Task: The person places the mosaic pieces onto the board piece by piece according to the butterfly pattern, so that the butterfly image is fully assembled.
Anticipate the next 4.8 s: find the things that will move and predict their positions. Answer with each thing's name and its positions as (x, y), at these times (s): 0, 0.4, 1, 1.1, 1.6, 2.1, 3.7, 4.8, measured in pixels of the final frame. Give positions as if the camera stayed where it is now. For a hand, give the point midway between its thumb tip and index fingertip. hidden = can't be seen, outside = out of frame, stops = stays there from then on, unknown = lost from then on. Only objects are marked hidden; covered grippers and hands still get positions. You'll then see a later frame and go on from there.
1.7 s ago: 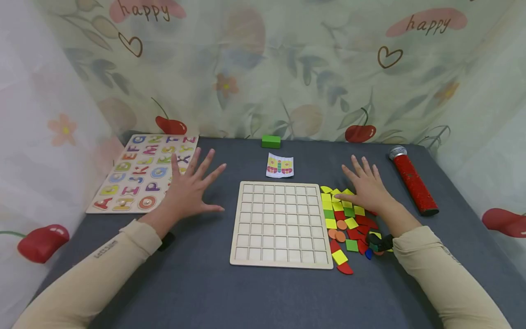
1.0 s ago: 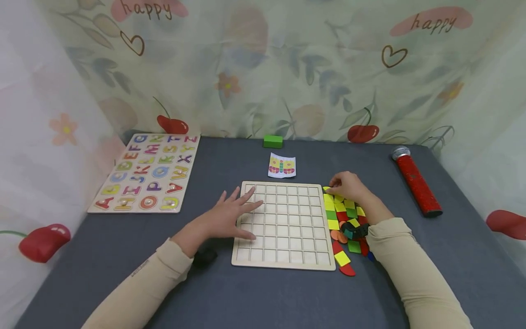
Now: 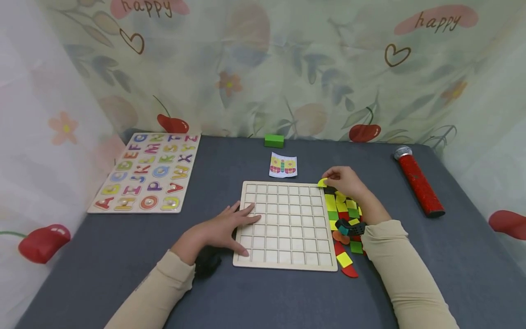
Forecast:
yellow quarter-circle mosaic piece: (322, 183) (300, 184) (264, 192) (259, 194) (249, 197) stops
right hand: (321, 180) (299, 180) (265, 188) (260, 190) (252, 193) (252, 194) (327, 193) (329, 198)

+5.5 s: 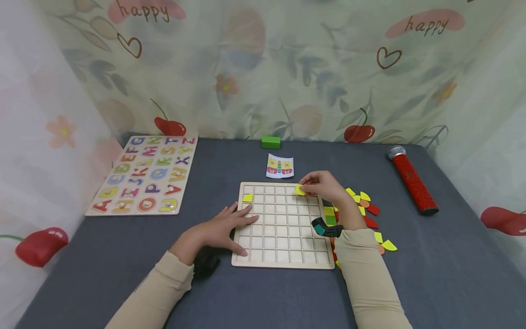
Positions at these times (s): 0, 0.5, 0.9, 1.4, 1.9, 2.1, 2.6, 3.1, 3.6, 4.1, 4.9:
yellow square mosaic piece: (300, 190) (267, 194) (258, 198) stops
yellow quarter-circle mosaic piece: (336, 199) (336, 199) (336, 199) (336, 199) (336, 199) (336, 199) (336, 199) (336, 199) (336, 198) (329, 193) (282, 194)
right hand: (299, 186) (268, 190) (259, 194) (261, 193) (288, 182) (306, 182) (327, 189) (335, 195) (331, 197) (323, 190) (280, 190)

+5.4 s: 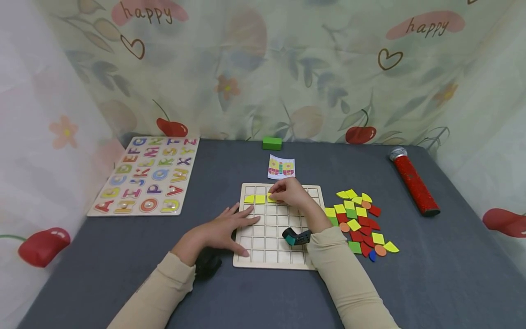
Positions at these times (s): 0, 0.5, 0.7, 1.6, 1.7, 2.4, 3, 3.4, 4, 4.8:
orange round mosaic piece: (366, 205) (366, 205) (366, 205) hidden hidden (366, 205) (366, 204) (356, 198) (315, 190) (281, 199)
right hand: (269, 195) (270, 197) (274, 196) (337, 190) (346, 192) (362, 200) (361, 200) (350, 193) (314, 186) (280, 197)

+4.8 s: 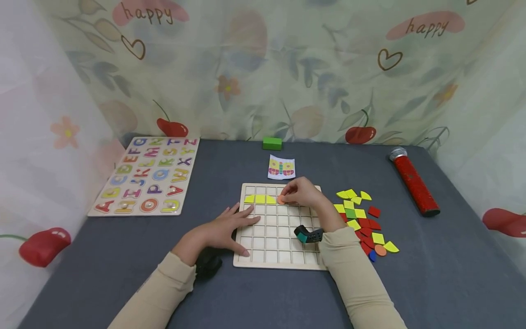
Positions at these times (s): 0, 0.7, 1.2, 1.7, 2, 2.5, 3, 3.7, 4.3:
yellow quarter-circle mosaic piece: (357, 200) (357, 200) (356, 200) (355, 200) (356, 199) (355, 199) (354, 200) (351, 193) (309, 188)
right hand: (280, 197) (304, 190) (338, 188) (353, 195) (352, 197) (352, 199) (350, 200) (347, 190) (307, 187)

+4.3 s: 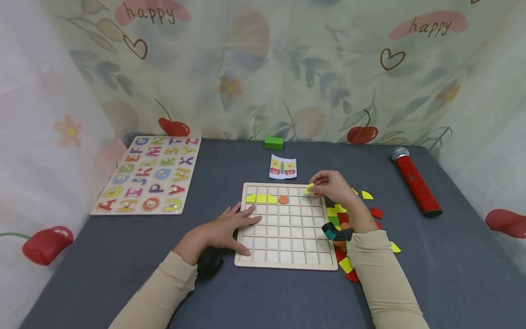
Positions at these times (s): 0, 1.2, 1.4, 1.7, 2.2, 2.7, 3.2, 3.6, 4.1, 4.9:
yellow quarter-circle mosaic piece: (310, 188) (294, 200) stops
yellow square mosaic piece: (354, 192) (354, 192) (354, 192) (354, 192) (352, 193) (351, 193) (350, 192) (350, 192) (349, 192) (317, 194)
right hand: (308, 187) (293, 197) (294, 198) (297, 195) (328, 186) (349, 185) (349, 190) (349, 191) (348, 187) (316, 190)

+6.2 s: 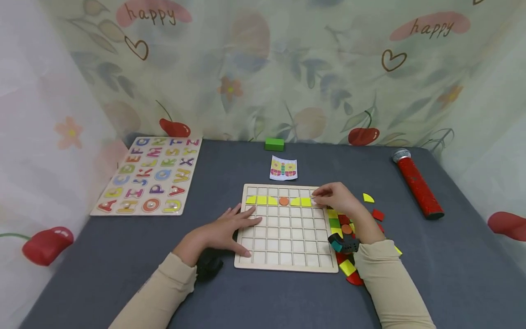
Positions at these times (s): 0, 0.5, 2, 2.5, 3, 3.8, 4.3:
yellow quarter-circle mosaic piece: (367, 198) hidden (352, 191) (322, 198) (317, 202) stops
right hand: (313, 196) (352, 187) (351, 188) (323, 195) (317, 200) (327, 210) (329, 212)

